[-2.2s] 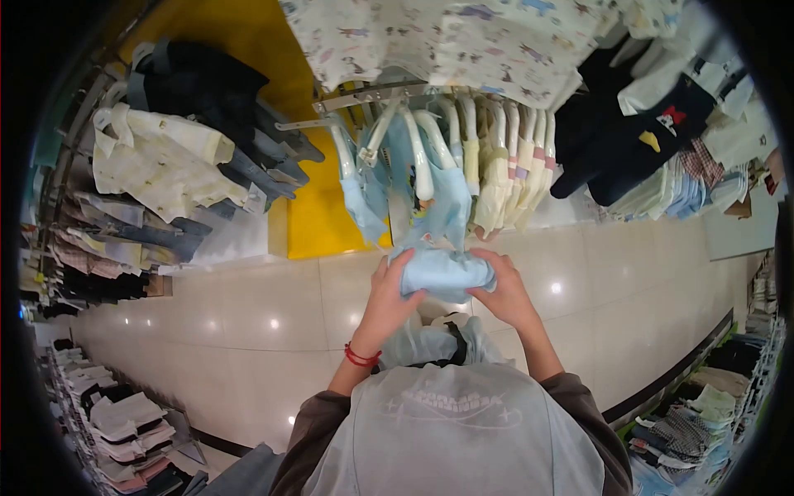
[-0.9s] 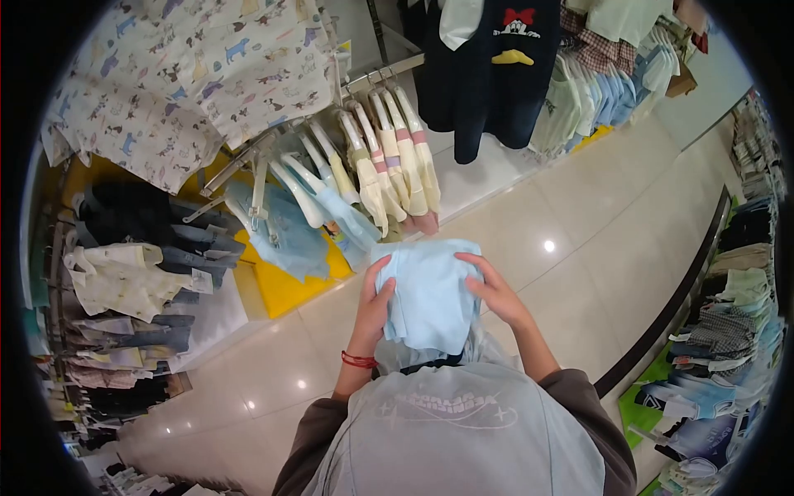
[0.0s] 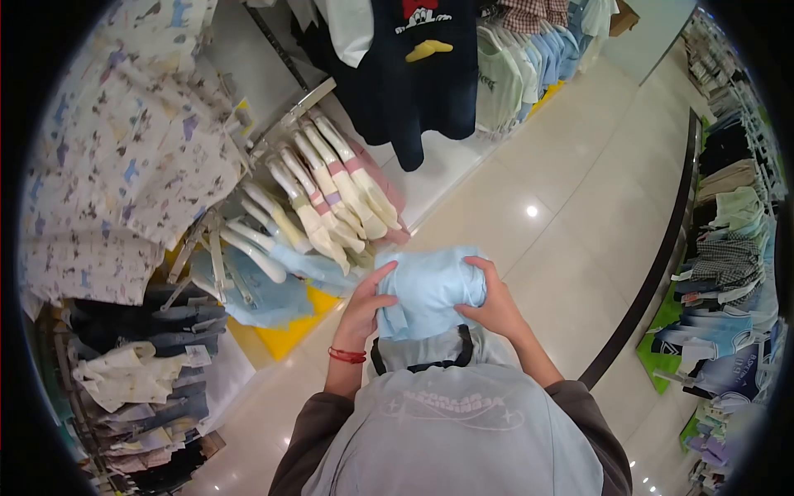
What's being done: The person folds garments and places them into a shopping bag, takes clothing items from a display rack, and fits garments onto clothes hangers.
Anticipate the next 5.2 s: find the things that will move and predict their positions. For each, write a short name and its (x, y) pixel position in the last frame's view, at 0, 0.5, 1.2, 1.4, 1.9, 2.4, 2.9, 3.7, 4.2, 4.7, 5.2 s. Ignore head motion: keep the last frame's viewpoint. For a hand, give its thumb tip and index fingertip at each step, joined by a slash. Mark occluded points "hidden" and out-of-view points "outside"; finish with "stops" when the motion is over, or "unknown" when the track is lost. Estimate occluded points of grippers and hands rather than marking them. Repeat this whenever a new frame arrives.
light blue shorts: (429, 293) (474, 203) (555, 128) (579, 101) (616, 88) (635, 46) (662, 57) (664, 27) (623, 12) (611, 28) hidden
left hand: (397, 302)/(398, 265) (474, 229)/(470, 185) (548, 113)/(537, 104) (571, 83)/(562, 82) (596, 73)/(588, 74) (625, 38)/(622, 39) (656, 50)/(653, 50) (642, 16)/(641, 12) (632, 16)/(633, 15) (633, 16)/(633, 15) (634, 12)/(632, 8)
right hand: (459, 310)/(470, 260) (486, 206)/(480, 152) (556, 139)/(564, 119) (582, 132)/(595, 116) (632, 98)/(632, 94) (663, 64)/(650, 62) (670, 62)/(663, 60) (663, 30)/(666, 29) (621, 11)/(616, 7) (611, 34)/(608, 33) (602, 21)/(599, 13)

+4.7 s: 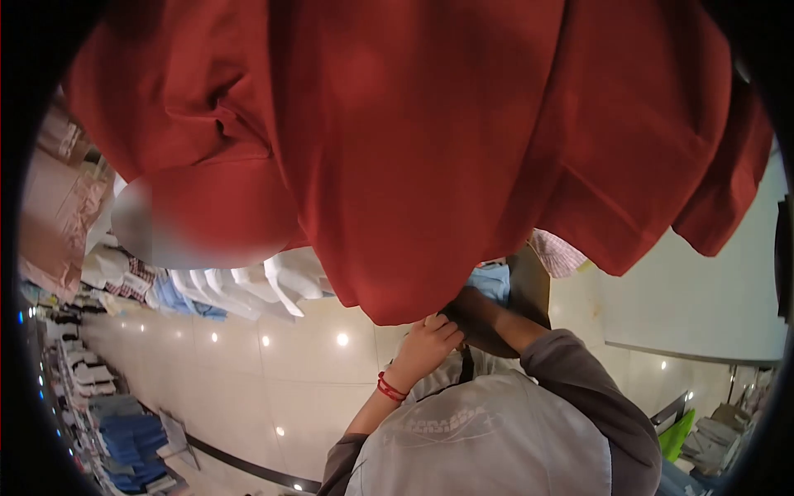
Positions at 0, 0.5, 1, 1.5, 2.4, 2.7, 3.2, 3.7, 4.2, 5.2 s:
light blue shorts: (489, 283) hidden hidden hidden (492, 302) (497, 306) (551, 328) (415, 363) (310, 449) (178, 415)
brown paper shopping bag: (502, 308) (504, 307) (478, 315) (495, 309) (507, 310) (513, 314) (500, 364) (500, 364) (500, 364) hidden
left hand: (449, 340)/(457, 337) (456, 340)/(460, 327) (432, 355)/(413, 328) (452, 348)/(424, 308) (444, 332)/(447, 289) (455, 320)/(449, 281) (489, 387)/(486, 315) (382, 382)/(348, 357) (302, 459)/(292, 446) (195, 433)/(195, 420)
right hand: (451, 299)/(444, 293) (460, 260)/(456, 241) (455, 275)/(444, 256) (471, 301)/(459, 286) (469, 296)/(454, 288) (510, 291)/(499, 275) (536, 272)/(538, 253) (417, 336)/(428, 283) (300, 436)/(299, 415) (150, 394)/(149, 384)

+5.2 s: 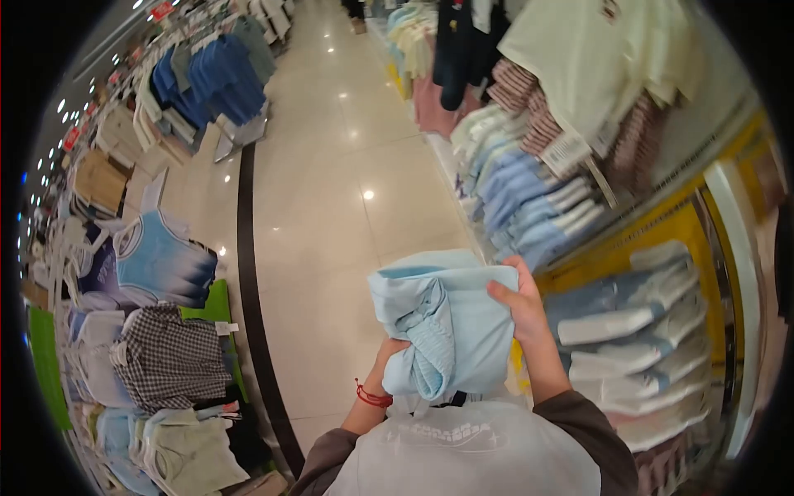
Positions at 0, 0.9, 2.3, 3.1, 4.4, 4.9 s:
light blue shorts: (444, 325) (366, 100) (335, 35) (345, 4) (393, 5) (395, 3)
left hand: (402, 340)/(415, 321) (340, 109)/(342, 109) (332, 35)/(333, 33) (339, 6)/(339, 5) (390, 8)/(390, 6) (392, 5)/(393, 4)
right hand: (491, 285)/(498, 267) (393, 86)/(402, 86) (348, 37)/(347, 35) outside outside outside

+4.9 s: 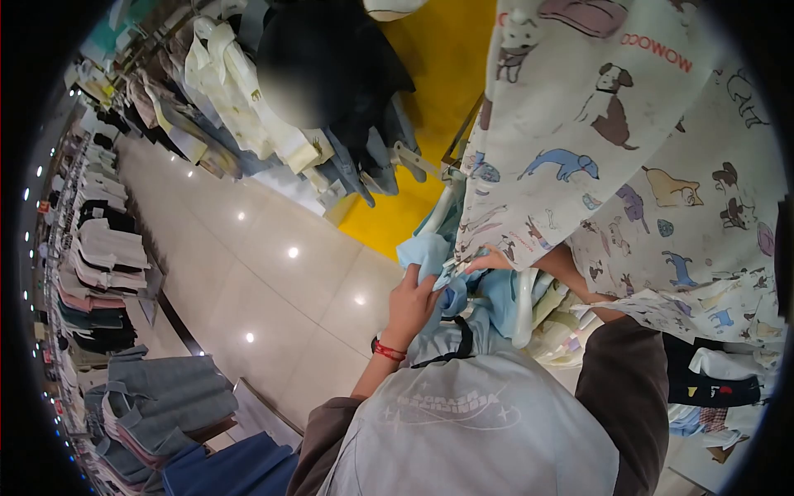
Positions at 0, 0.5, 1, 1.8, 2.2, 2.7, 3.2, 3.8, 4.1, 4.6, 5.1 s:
light blue shorts: (428, 267) (441, 281) (435, 294) (417, 274) (408, 278) (407, 290) (433, 291) (472, 296) (483, 292) (482, 301) (452, 288)
white clip hanger: (455, 267) hidden hidden (450, 234) (450, 234) (450, 234) (469, 236) (481, 234) (473, 232) (483, 234) (488, 229)
left hand: (440, 289)/(434, 282) (438, 275)/(430, 268) (429, 273)/(419, 266) (421, 275)/(411, 269) (408, 272)/(399, 268) (417, 282)/(408, 275) (454, 308)/(450, 296) (464, 270)/(453, 241) (488, 270)/(489, 238) (486, 278)/(498, 266) (430, 263)/(439, 257)
right hand: (469, 274)/(462, 249) (474, 275)/(476, 239) (492, 259)/(490, 251) (513, 251)/(511, 247) (518, 245)/(523, 240) (465, 271)/(463, 268) (454, 269)/(479, 241) (514, 294)/(515, 257) (511, 293)/(508, 256) (528, 292)/(527, 261) (528, 281)/(533, 254)

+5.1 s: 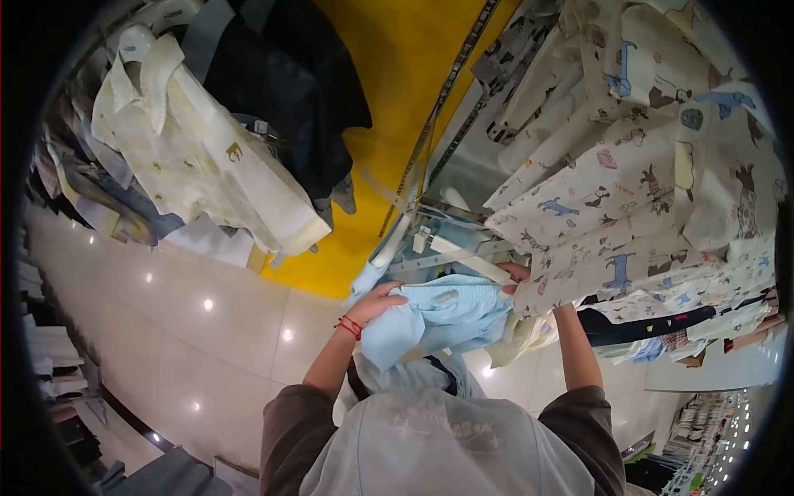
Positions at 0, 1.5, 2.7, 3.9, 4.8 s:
light blue shorts: (432, 316) (376, 326) (396, 322) (384, 318) (382, 289)
white clip hanger: (465, 258) (440, 246) (443, 234) (411, 237) (408, 229)
left hand: (406, 300)/(407, 289) (378, 336)/(384, 314) (375, 327)/(365, 314) (380, 311)/(370, 297) (367, 263)/(360, 250)
right hand: (504, 292)/(500, 266) (429, 299)/(424, 294) (408, 244)/(423, 213) (420, 264)/(409, 255) (382, 234)/(386, 220)

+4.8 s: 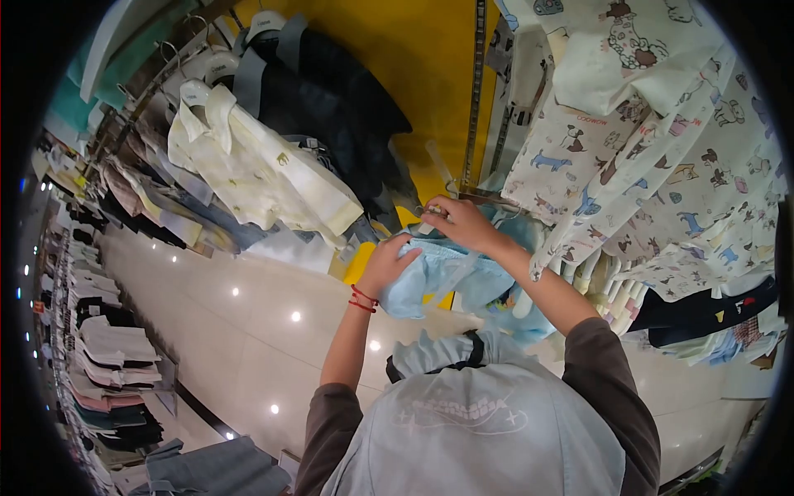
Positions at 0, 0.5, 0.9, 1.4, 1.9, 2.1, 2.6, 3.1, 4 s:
light blue shorts: (434, 275) (424, 266) (426, 264) (428, 270) (430, 265) (430, 267) (411, 291) (416, 317) (438, 335)
white clip hanger: (444, 213) (440, 214) (448, 218) (462, 228) (477, 235) (482, 240) (505, 233) (496, 247) (499, 245)
left hand: (419, 252)/(413, 241) (411, 235)/(406, 225) (414, 231)/(409, 219) (421, 248)/(412, 237) (412, 241)/(396, 217) (416, 250)/(406, 233) (422, 264)/(409, 248) (402, 284)/(401, 278) (349, 356)/(353, 334)
right hand: (425, 221)/(431, 211) (427, 221)/(439, 213) (429, 225)/(441, 215) (491, 256)/(494, 236) (511, 257)/(508, 240) (516, 261)/(516, 246) (526, 258)/(530, 244) (485, 289)/(504, 256) (463, 322)/(444, 319)

